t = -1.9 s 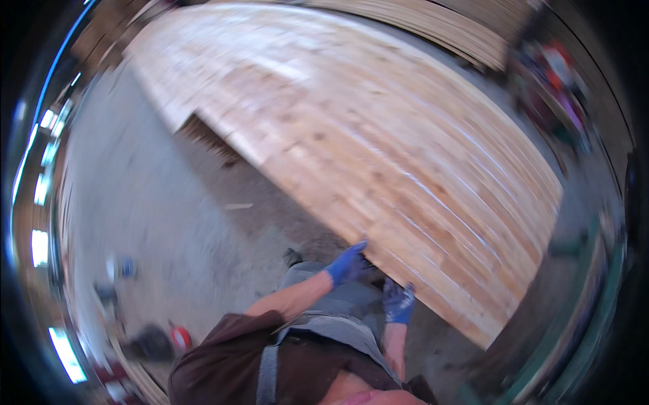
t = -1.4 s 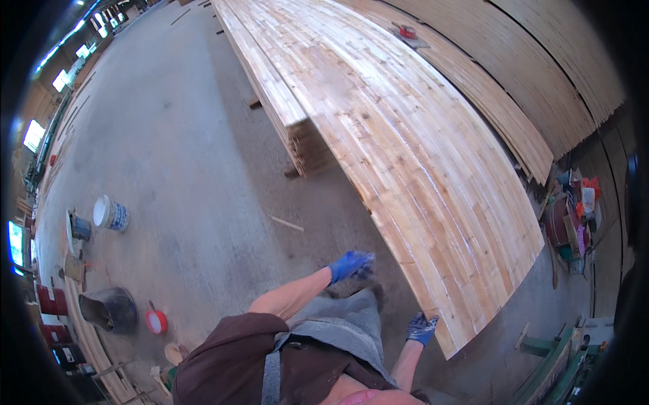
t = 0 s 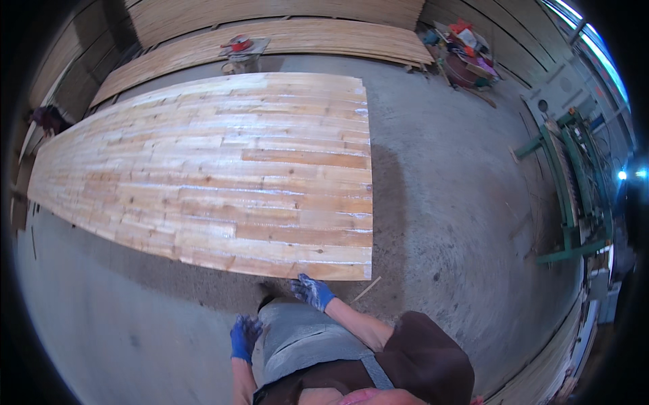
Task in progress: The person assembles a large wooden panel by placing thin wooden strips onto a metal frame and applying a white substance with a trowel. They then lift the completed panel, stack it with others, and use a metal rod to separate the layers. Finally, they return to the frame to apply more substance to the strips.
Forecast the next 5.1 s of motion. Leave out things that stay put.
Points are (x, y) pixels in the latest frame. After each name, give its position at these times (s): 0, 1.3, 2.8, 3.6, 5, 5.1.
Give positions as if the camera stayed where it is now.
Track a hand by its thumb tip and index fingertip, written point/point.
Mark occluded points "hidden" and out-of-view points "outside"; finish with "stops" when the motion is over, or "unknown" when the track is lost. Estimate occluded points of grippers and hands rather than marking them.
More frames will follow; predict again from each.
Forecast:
large glued wooden panel: (188, 167) (199, 150) (166, 190) (386, 161) stops
left hand: (238, 317)/(249, 315) (223, 256)/(238, 255) (231, 260)/(242, 261) (242, 288)/(251, 301) (244, 315)/(252, 320) (251, 313)/(259, 318)
right hand: (302, 274)/(294, 279) (310, 272)/(306, 272) (317, 273)/(315, 271) (339, 309)/(333, 313) (336, 343)/(332, 340) (370, 342)/(370, 338)

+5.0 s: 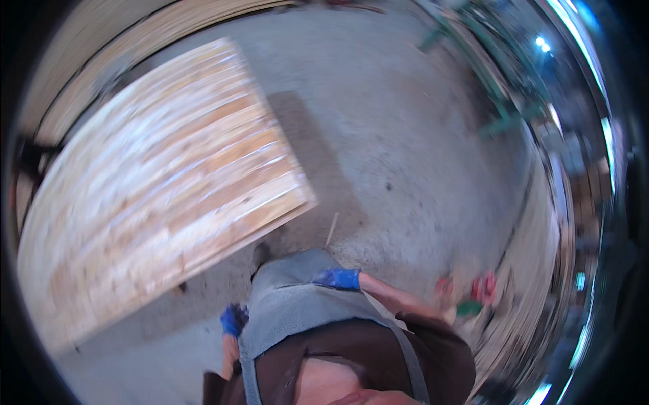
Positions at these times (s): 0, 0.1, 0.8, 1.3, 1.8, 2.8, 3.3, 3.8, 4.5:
left hand: (229, 302)/(238, 302) (232, 296)/(243, 297) (478, 174)/(473, 169) (476, 139)/(471, 141) (464, 140)/(460, 144) (486, 130)/(484, 134) (474, 88)/(472, 92) (501, 37)/(498, 36) (471, 34)/(469, 33)
right hand: (318, 280)/(313, 280) (350, 265)/(349, 261) (456, 165)/(461, 163) (501, 200)/(497, 198) (505, 163)/(502, 163) (514, 147)/(512, 148) (504, 136)/(502, 137) (494, 133)/(492, 133) (480, 117)/(477, 117)

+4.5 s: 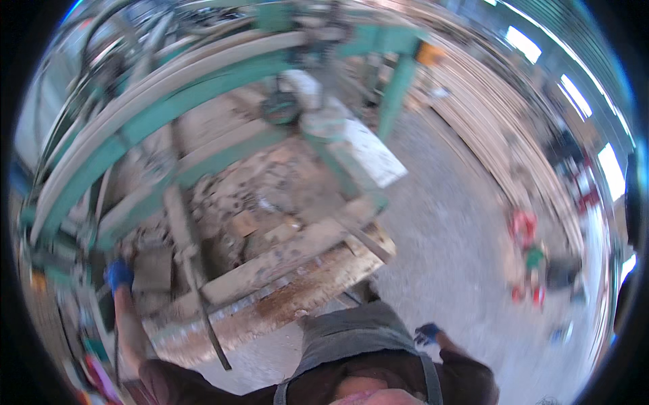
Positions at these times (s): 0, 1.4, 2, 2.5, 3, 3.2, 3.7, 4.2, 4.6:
tape measure: hidden (493, 191) (514, 212) (535, 272) (537, 343) (531, 373) (533, 404) outside hidden
left hand: (126, 263)/(122, 262) (496, 193)/(494, 187) (515, 213)/(512, 217) (550, 327)/(546, 324) (558, 364)/(553, 366) (564, 362)/(560, 364) (567, 374)/(563, 376) unknown
right hand: (416, 330)/(413, 334) (489, 191)/(481, 193) (518, 212)/(512, 212) (524, 271)/(520, 274) (522, 338)/(518, 340) (520, 368)/(516, 370) (529, 402)/(526, 403) outside unknown

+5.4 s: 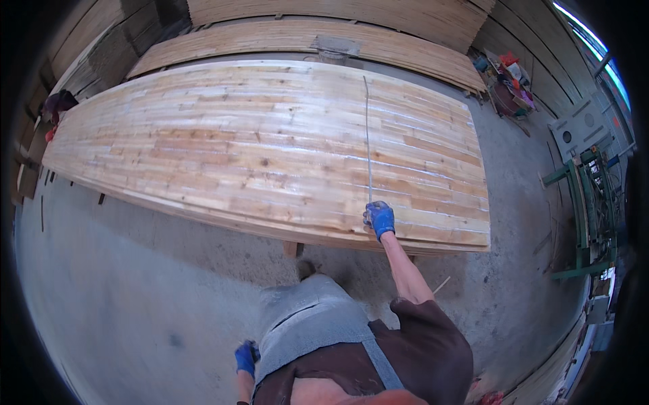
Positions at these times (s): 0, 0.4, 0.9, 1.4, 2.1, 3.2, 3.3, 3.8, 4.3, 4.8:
tape measure: (371, 213) (354, 197) (347, 193) (353, 225) (350, 253) (353, 252) (353, 253) (353, 251) (348, 253) (348, 257)
left hand: (245, 339)/(252, 339) (222, 309)/(226, 311) (203, 286)/(210, 290) (209, 287)/(217, 292) (206, 269)/(211, 277) (212, 277)/(215, 285) (214, 276)/(216, 285) (221, 275)/(223, 284) stops
right hand: (366, 203)/(366, 205) (350, 188)/(351, 191) (344, 184)/(344, 188) (349, 218)/(350, 224) (347, 246)/(350, 249) (349, 246)/(353, 246) (349, 247)/(352, 246) (349, 247)/(352, 245) (345, 248)/(349, 246) (342, 254)/(343, 252)

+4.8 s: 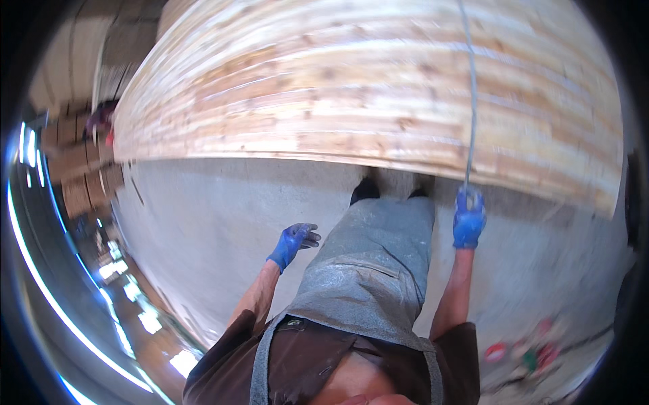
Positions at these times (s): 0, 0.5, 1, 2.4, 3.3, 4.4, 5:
tape measure: (469, 198) (429, 166) (415, 114) (154, 159) (151, 170) stops
left hand: (307, 226)/(315, 228) (312, 277)/(319, 279) (262, 264)/(271, 263) (168, 213)/(173, 212) (143, 171)/(147, 170) (138, 155)/(142, 154) (138, 155)/(142, 154)
right hand: (462, 193)/(463, 188) (425, 152)/(426, 151) (399, 102)/(395, 109) (151, 157)/(153, 156) (149, 167)/(152, 168) stops

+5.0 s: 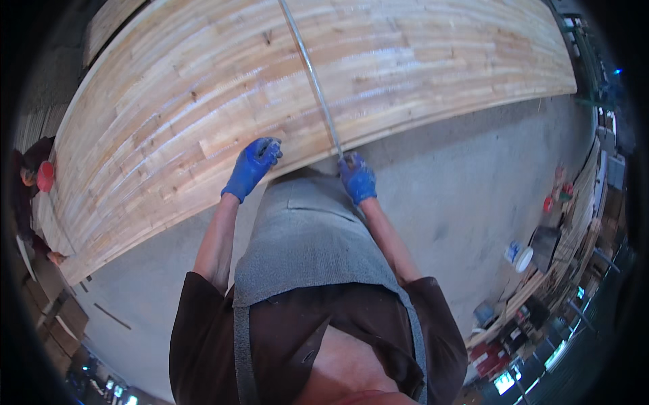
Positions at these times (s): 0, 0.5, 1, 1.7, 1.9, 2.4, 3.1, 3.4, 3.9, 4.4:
left hand: (276, 148)/(279, 147) (286, 187)/(286, 184) (300, 197)/(299, 194) (310, 206)/(306, 205) (313, 205)/(311, 206) (315, 201)/(311, 200) (282, 97)/(273, 88) (288, 73)/(275, 67) (352, 33)/(339, 23) (382, 13)/(367, 2)

